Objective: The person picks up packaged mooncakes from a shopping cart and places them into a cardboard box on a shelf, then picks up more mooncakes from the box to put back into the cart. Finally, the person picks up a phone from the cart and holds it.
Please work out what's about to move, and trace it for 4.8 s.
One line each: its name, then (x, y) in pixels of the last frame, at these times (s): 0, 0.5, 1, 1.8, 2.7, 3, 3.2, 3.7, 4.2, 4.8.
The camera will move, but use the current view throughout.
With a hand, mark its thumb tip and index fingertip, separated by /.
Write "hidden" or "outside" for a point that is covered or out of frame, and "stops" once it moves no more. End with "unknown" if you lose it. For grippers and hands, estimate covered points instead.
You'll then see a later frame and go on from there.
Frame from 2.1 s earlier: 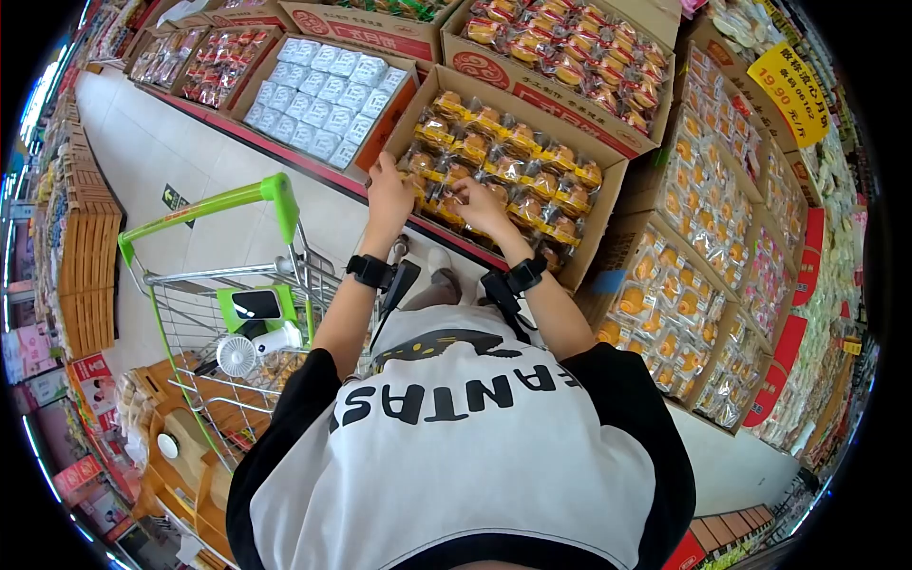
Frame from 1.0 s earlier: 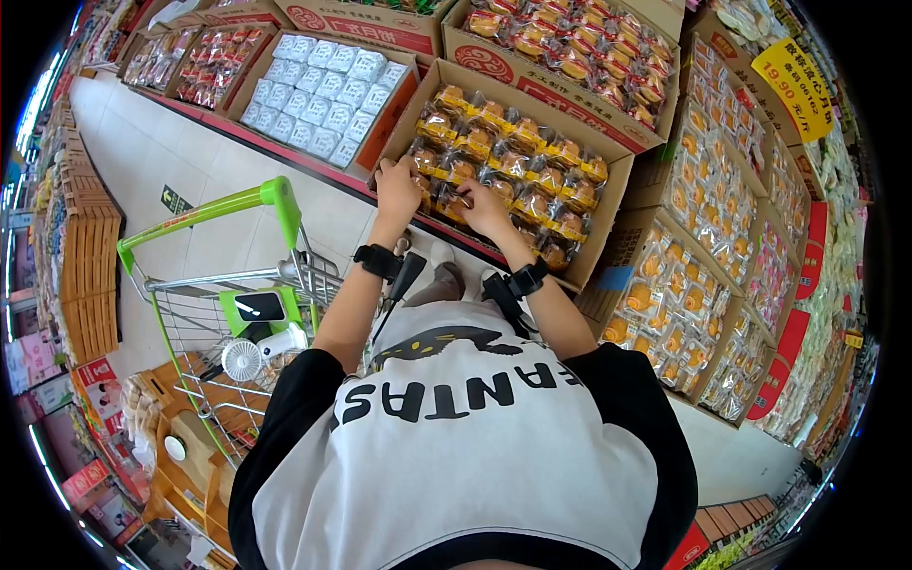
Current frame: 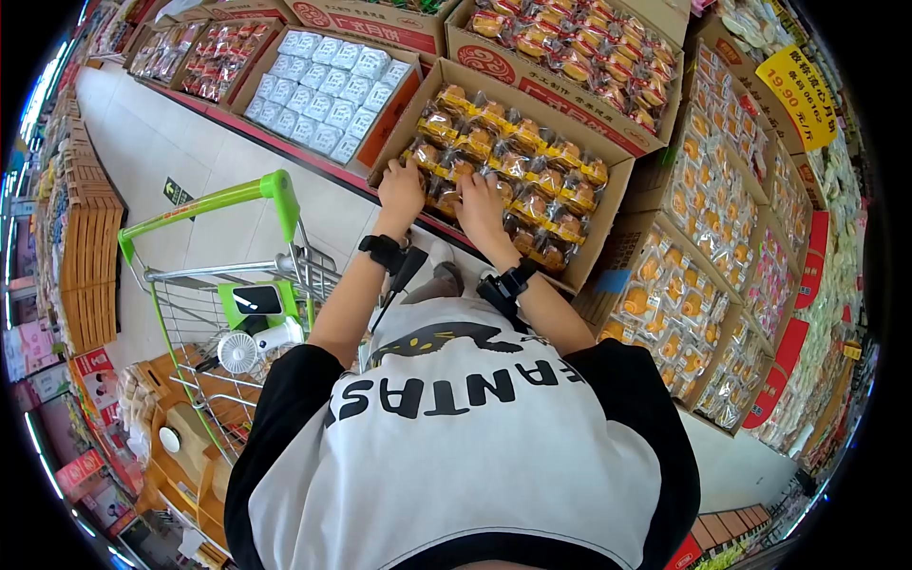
left hand: (415, 180)/(411, 163) (412, 182)/(412, 176) (392, 233)/(390, 227) (397, 342)/(392, 332) (258, 447)/(259, 442) (278, 439)/(282, 437) (296, 432)/(298, 431) (326, 414)/(315, 416) (330, 408)/(317, 408) (312, 399)/(315, 397)
right hand: (459, 201)/(462, 183) (460, 207)/(461, 199) (470, 230)/(467, 213) (432, 309)/(419, 301) (296, 449)/(292, 449) (281, 445)/(277, 442) (289, 425)/(285, 419) (318, 400)/(311, 395) (331, 407)/(328, 401) (312, 401)/(312, 396)

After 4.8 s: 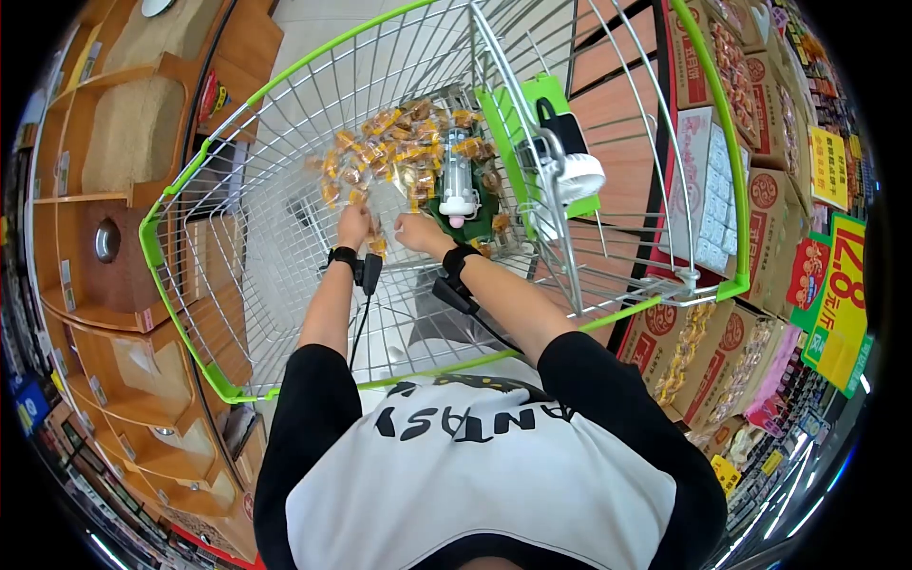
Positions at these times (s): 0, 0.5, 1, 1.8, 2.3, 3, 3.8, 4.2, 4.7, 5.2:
mooncake in clear and yellow wrapper: hidden hidden (394, 228) (411, 344) (566, 402) (691, 443) (700, 453) (705, 431) (702, 392) (675, 381)
mooncake in clear and yellow wrapper: hidden hidden (429, 219) (456, 314) (624, 387) (698, 444) (701, 449) (700, 440) (684, 412) (647, 388)
left hand: (365, 208)/(366, 209) (391, 236)/(389, 206) (399, 235)/(409, 225) (403, 350)/(422, 304) (573, 410)/(580, 347) (691, 453)/(707, 416) (691, 461)/(726, 423) (694, 438)/(725, 406) (689, 391)/(718, 382) (671, 369)/(686, 378)
right hand: (398, 231)/(398, 225) (420, 240)/(422, 235) (426, 233)/(428, 232) (456, 350)/(453, 297) (619, 409)/(628, 376) (682, 457)/(697, 449) (693, 458)/(716, 439) (695, 445)/(715, 426) (676, 415)/(695, 406) (640, 397)/(655, 387)

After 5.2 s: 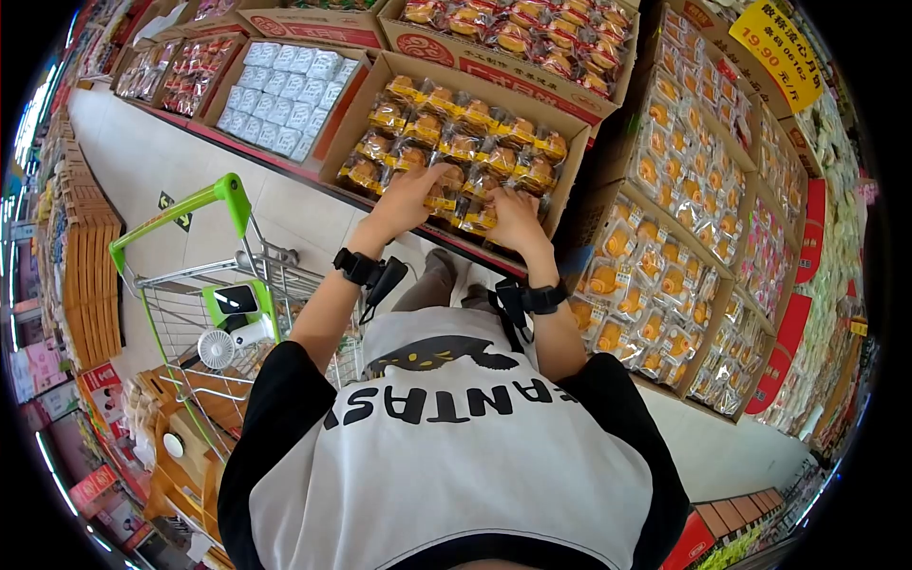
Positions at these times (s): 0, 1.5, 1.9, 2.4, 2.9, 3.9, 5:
left hand: (422, 200)/(450, 164) (437, 205)/(446, 190) (441, 207)/(445, 194) (443, 216)/(444, 199) (394, 275)/(400, 251) (213, 456)/(201, 450) (332, 409)/(324, 411)
right hand: (492, 229)/(491, 195) (487, 224)/(480, 207) (481, 227)/(478, 204) (478, 226)/(483, 207) (428, 253)/(422, 233) (248, 439)/(247, 434) (318, 383)/(320, 378)

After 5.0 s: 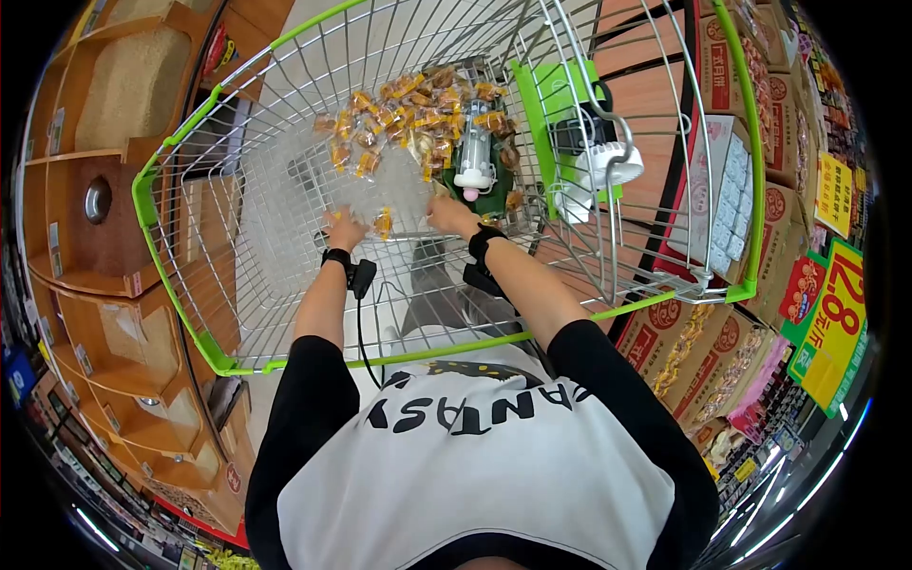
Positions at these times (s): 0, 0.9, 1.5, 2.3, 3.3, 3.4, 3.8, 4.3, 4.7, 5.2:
mooncake in clear and yellow wrapper: (383, 222) (381, 224) (400, 180) (640, 369) (700, 421) (699, 422) (706, 412) (705, 403) (716, 361) (719, 324)
mooncake in clear and yellow wrapper: hidden hidden (420, 177) (670, 372) (693, 439) (693, 442) (701, 435) (680, 415) (634, 400) (631, 394)
left hand: (370, 224)/(349, 203) (390, 227)/(368, 213) (416, 181)/(407, 161) (637, 374)/(648, 336) (701, 427)/(712, 408) (702, 427)/(714, 409) (707, 416)/(715, 410) (705, 408)/(712, 403) (711, 370)/(724, 360) (721, 320)/(729, 327)
right hand: (432, 218)/(431, 212) (423, 229)/(424, 229) (407, 193)/(427, 165) (660, 394)/(700, 334) (681, 440)/(706, 430) (683, 440)/(707, 434) (685, 430)/(712, 433) (670, 417)/(679, 415) (630, 397)/(636, 394) (625, 396)/(634, 392)

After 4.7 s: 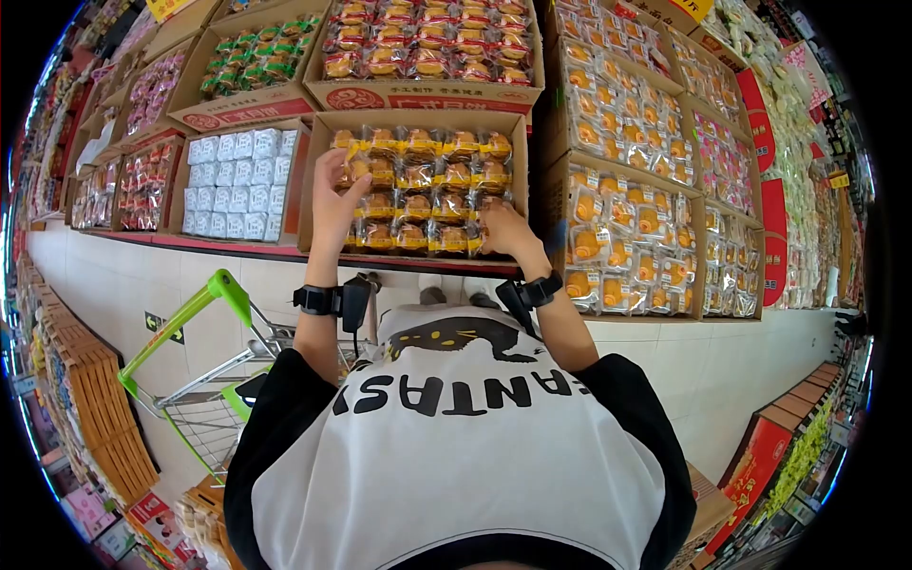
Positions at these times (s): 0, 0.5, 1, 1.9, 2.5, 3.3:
mooncake in clear and yellow wrapper: (353, 171) (336, 141) (345, 134) (345, 140) stops
left hand: (367, 175)/(347, 148) (328, 145)/(329, 122) (345, 140)/(353, 116) (347, 159)/(354, 134) (345, 161)/(349, 135) (349, 358)/(337, 340)
right hand: (485, 245)/(486, 225) (491, 244)/(486, 225) (491, 234)/(491, 222) (493, 224)/(490, 222) (490, 227)/(486, 213) (407, 323)/(393, 317)

